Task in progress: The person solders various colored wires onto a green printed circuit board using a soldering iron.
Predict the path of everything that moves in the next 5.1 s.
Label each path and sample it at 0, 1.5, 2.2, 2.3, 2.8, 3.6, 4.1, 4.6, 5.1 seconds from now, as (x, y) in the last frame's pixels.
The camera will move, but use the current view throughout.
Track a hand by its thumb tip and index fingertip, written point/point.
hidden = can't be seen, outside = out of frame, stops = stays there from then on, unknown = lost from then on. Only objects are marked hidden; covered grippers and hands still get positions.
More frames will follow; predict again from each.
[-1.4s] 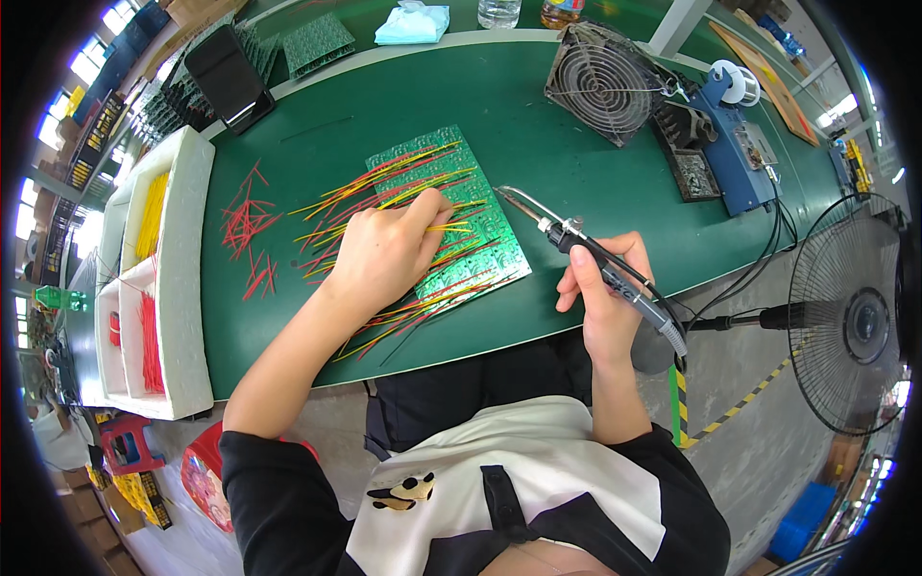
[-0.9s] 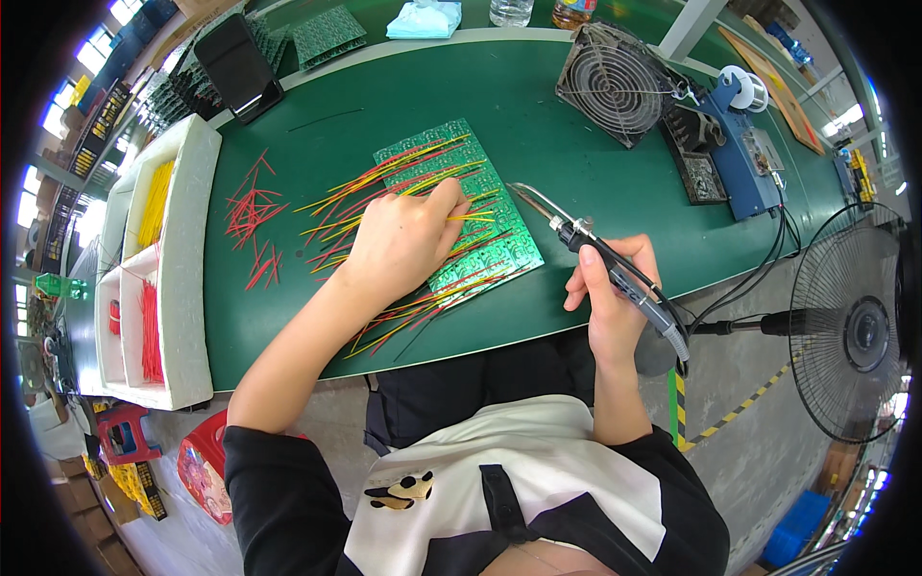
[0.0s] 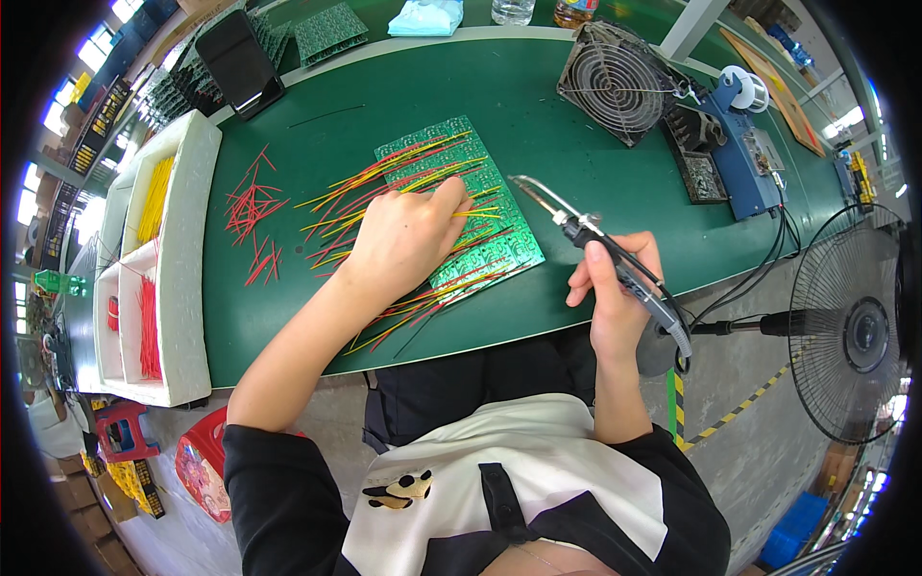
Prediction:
soldering iron with solder feed tube: (609, 255) (673, 241) (657, 255) (656, 257) (620, 276) (610, 280) (610, 279) (608, 280) (623, 271)
green circuit board with wires: (462, 210) (461, 188) stops
small bunch of yellow wires: (473, 213) (485, 198) (476, 206) (475, 207) (482, 213) stops
left hand: (458, 212)/(450, 208) (466, 207)/(463, 201) (474, 221)/(461, 208) (470, 215)/(460, 204) (464, 220)/(469, 215) stops
right hand: (592, 246)/(604, 248) (667, 230)/(672, 238) (648, 248)/(656, 251) (649, 248)/(657, 253) (607, 272)/(621, 272) (594, 274)/(609, 274) (595, 273)/(609, 272) (591, 274)/(605, 274) (613, 267)/(623, 269)

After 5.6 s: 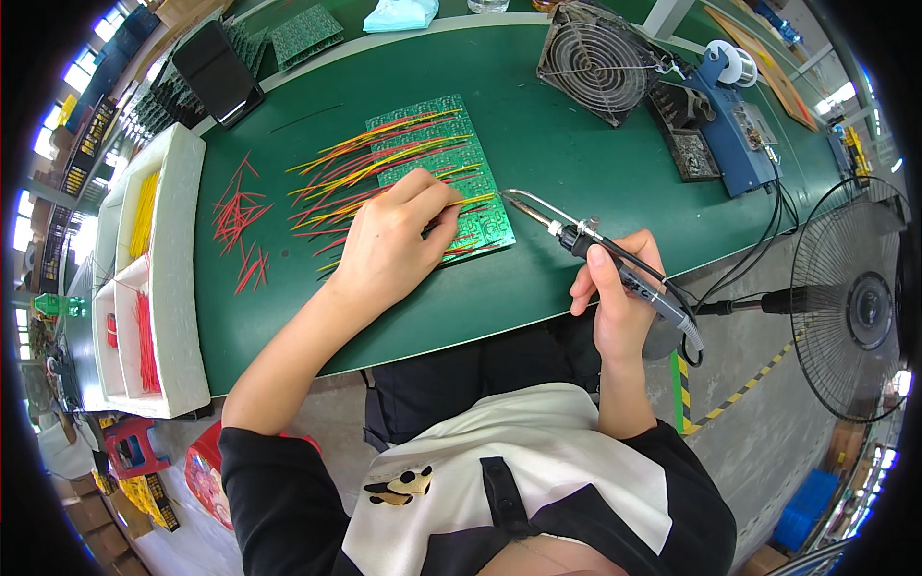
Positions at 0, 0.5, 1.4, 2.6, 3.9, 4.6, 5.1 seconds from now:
soldering iron with solder feed tube: (605, 258) (603, 259) (675, 223) (628, 256) (593, 270) (599, 269) (670, 214)
small bunch of yellow wires: (464, 202) (463, 202) (490, 258) (474, 209) (470, 207) (473, 208) hidden
left hand: (447, 212)/(451, 204) (447, 213)/(453, 205) (454, 264)/(491, 229) (452, 215)/(454, 211) (449, 218)/(454, 210) (451, 219)/(455, 211) (455, 242)/(446, 216)
right hand: (593, 248)/(606, 256) (591, 249)/(604, 257) (669, 214)/(676, 221) (623, 254)/(637, 255) (580, 268)/(597, 267) (589, 264)/(603, 265) (675, 221)/(674, 228)

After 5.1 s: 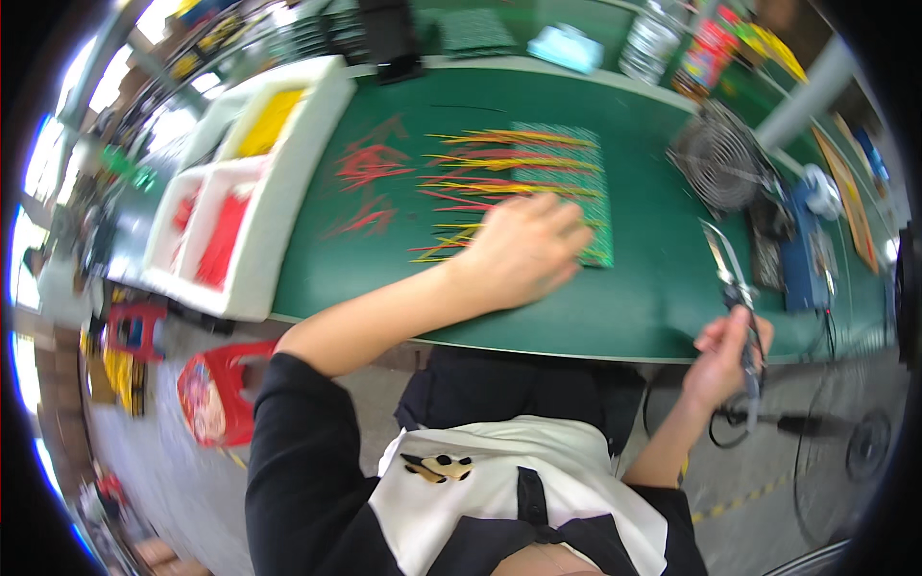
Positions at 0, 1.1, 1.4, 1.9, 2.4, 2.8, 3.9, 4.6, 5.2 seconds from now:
small bunch of red wires: hidden (223, 216) (207, 203) (198, 204) (202, 202) (197, 201) (514, 101) (552, 147) (574, 163)
left hand: (569, 268)/(572, 243) (229, 213)/(233, 214) (206, 201)/(207, 194) (207, 205)/(205, 195) (215, 206)/(220, 201) (208, 202)/(216, 200) (514, 122)/(512, 121) (544, 178)/(542, 170) (559, 183)/(563, 177)
right hand: (743, 312)/(739, 318) (753, 298)/(745, 310) (751, 298)/(745, 308) (750, 295)/(745, 304) (749, 295)/(744, 302) (748, 292)/(743, 300) (741, 297)/(743, 303) (744, 290)/(748, 298) unknown

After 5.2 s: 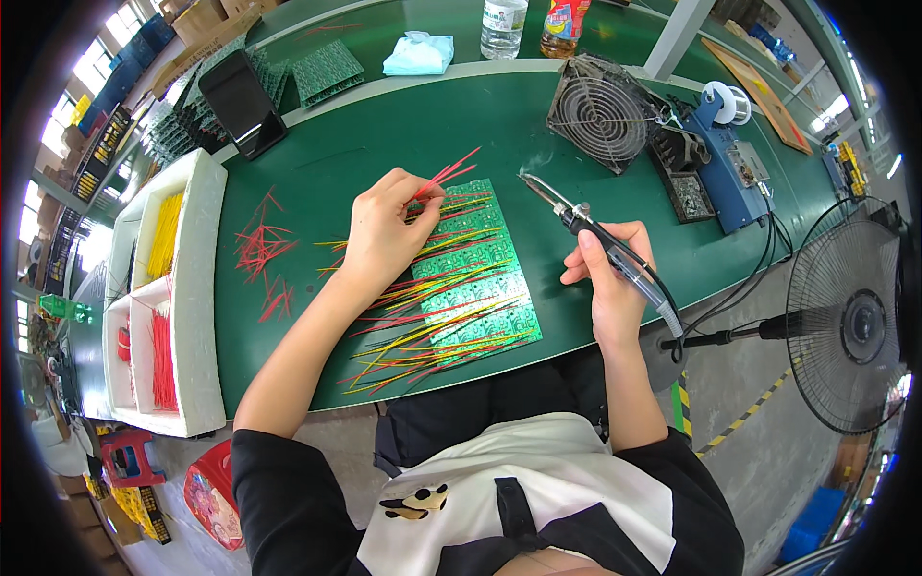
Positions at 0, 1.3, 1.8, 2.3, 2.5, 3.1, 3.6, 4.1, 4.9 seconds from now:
soldering iron with solder feed tube: hidden (586, 246) (584, 246) (584, 247) (584, 248) (587, 246) (609, 236) (620, 240) (693, 236)
small bunch of red wires: (444, 176) (448, 179) (447, 180) (448, 180) (448, 180) (449, 180) (450, 179) (450, 178) (385, 127)
left hand: (435, 202)/(436, 194) (434, 205)/(439, 197) (435, 205)/(438, 197) (435, 206)/(438, 198) (434, 206)/(438, 198) (435, 206)/(439, 198) (434, 206)/(438, 197) (435, 203)/(438, 198) (393, 156)/(405, 144)

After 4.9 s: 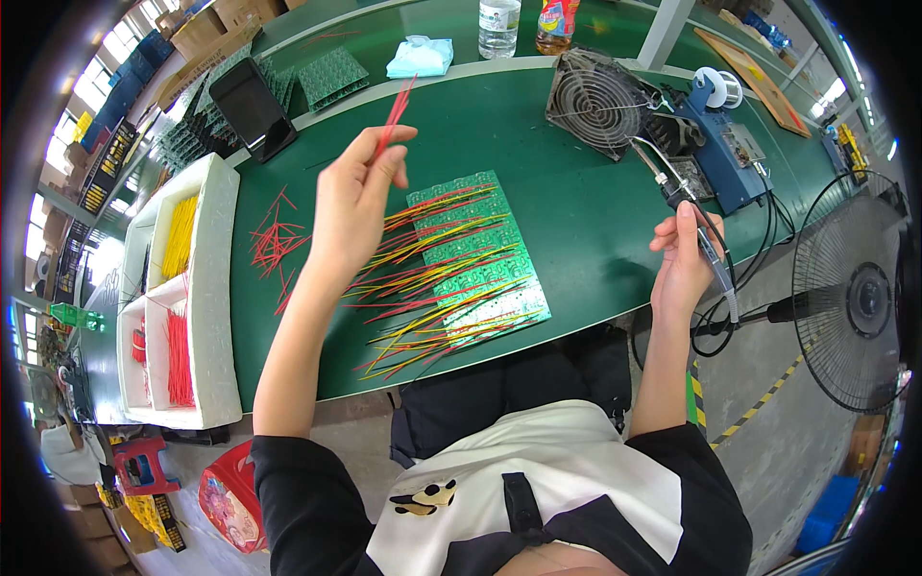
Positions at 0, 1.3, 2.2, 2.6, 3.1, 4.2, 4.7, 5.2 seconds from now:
soldering iron with solder feed tube: (689, 215) (661, 223) (598, 248) (599, 247) (608, 241) (604, 242) (614, 240) (624, 238)
small bunch of red wires: (390, 125) (446, 195) (457, 209) (457, 206) (457, 206) (459, 211) stops
left hand: (399, 151)/(409, 140) (437, 224)/(437, 217) (443, 234)/(445, 225) stops
right hand: (681, 206)/(682, 214) (656, 216)/(660, 221) (593, 245)/(603, 246) (589, 243)/(600, 246) (601, 240)/(609, 243) (600, 235)/(608, 244) unknown

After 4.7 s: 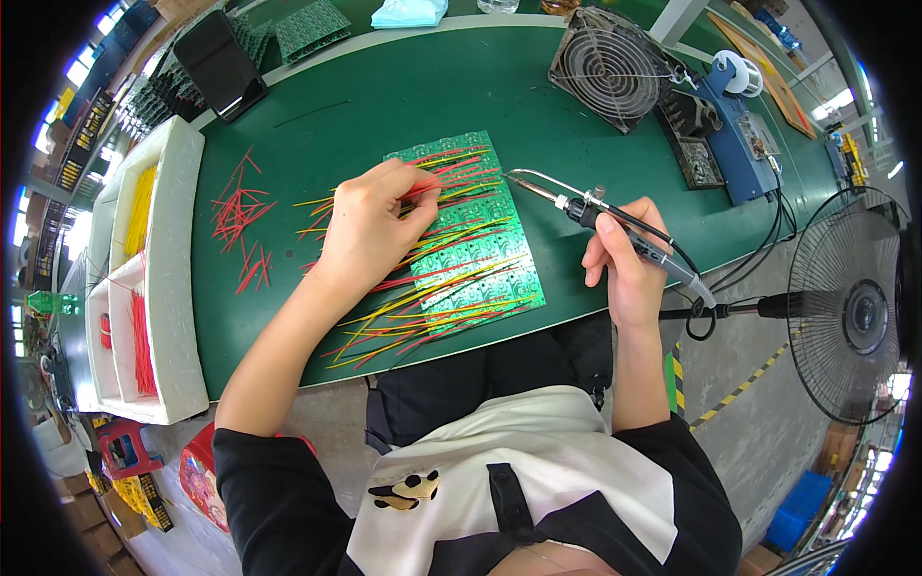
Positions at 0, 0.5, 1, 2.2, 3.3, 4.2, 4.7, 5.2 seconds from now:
soldering iron with solder feed tube: (624, 221) (635, 220) (646, 219) (610, 226) stops

